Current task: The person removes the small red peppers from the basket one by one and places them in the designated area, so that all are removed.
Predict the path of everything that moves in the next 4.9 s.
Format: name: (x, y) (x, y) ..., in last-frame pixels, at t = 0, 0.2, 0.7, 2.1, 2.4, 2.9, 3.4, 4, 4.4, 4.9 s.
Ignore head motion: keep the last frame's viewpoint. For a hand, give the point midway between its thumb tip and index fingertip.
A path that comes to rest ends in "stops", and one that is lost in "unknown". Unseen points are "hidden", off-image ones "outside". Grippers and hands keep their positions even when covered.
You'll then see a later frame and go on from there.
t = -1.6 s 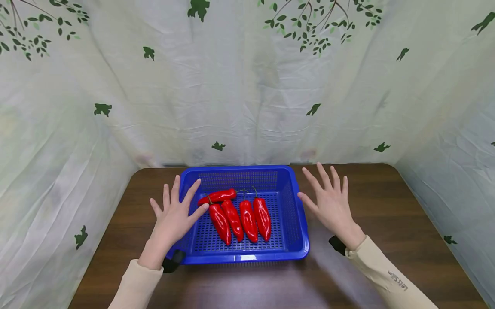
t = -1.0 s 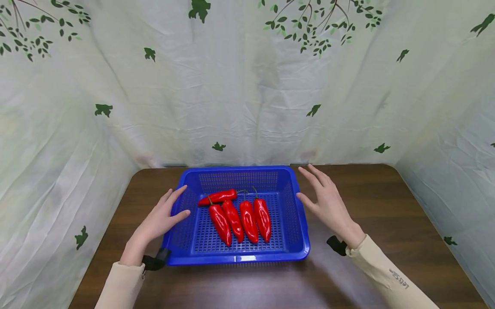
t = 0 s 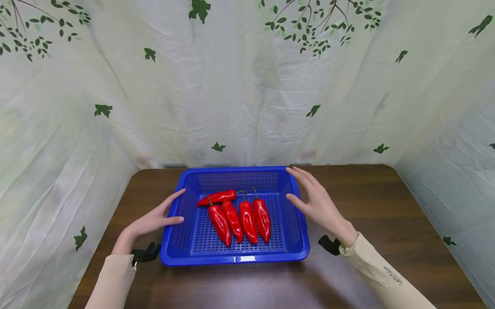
right hand: (280, 183) (277, 183) (268, 184) (252, 187) (251, 189) (249, 194) (247, 199) (248, 206) stops

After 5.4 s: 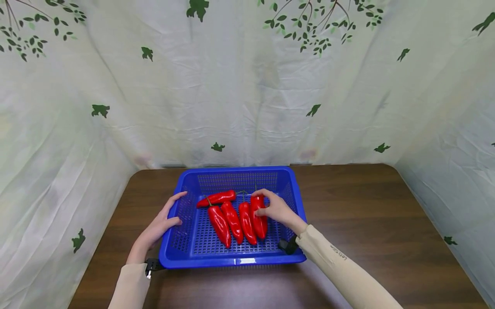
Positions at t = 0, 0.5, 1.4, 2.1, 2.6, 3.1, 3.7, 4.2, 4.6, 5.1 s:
red chili pepper: (259, 216) (260, 212) (266, 207) (274, 203) (283, 200) (292, 200) (302, 199) (309, 199) (312, 201) (315, 204)
right hand: (247, 204) (250, 199) (255, 193) (264, 189) (274, 187) (283, 186) (293, 184) (301, 185) (305, 188) (307, 190)

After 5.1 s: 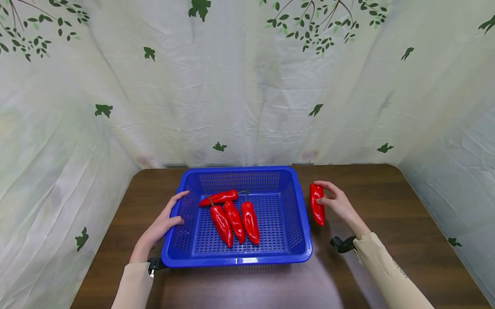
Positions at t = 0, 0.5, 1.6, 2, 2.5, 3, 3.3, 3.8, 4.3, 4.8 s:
right hand: (309, 191) (310, 194) (308, 198) (309, 197) (313, 193) (309, 188) (303, 184) (296, 183) (287, 181) (274, 182)

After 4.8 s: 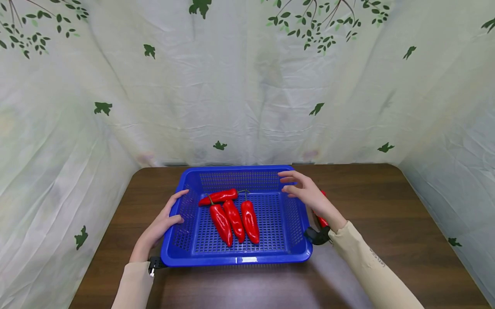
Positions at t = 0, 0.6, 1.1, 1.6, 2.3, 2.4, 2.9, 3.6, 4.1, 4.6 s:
right hand: (274, 181) (260, 187) (251, 192) (244, 196) (238, 204) (237, 206) (235, 211) stops

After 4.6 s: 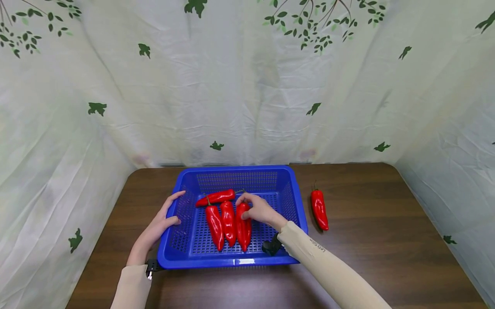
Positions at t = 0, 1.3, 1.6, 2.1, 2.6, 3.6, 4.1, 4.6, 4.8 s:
red chili pepper: (244, 227) (243, 220) (244, 218) (245, 215) (252, 212) (280, 202) (291, 200) (303, 197) (307, 197)
right hand: (232, 212) (232, 203) (232, 201) (234, 196) (241, 193) (268, 184) (280, 181) (293, 178) (297, 178)

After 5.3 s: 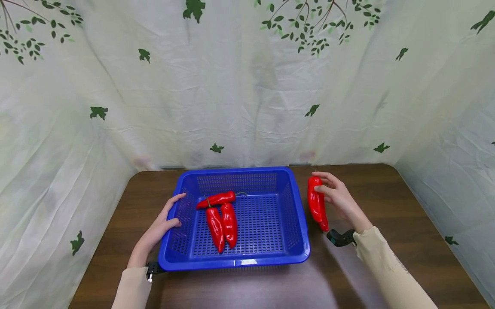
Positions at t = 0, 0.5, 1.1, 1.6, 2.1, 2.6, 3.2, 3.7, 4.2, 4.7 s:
red chili pepper: (316, 199) (325, 199) (332, 203) (334, 206) (335, 210) stops
right hand: (307, 179) (316, 180) (323, 185) (326, 188) (326, 192) (323, 194) (324, 194) (324, 195) (327, 192) (323, 183)

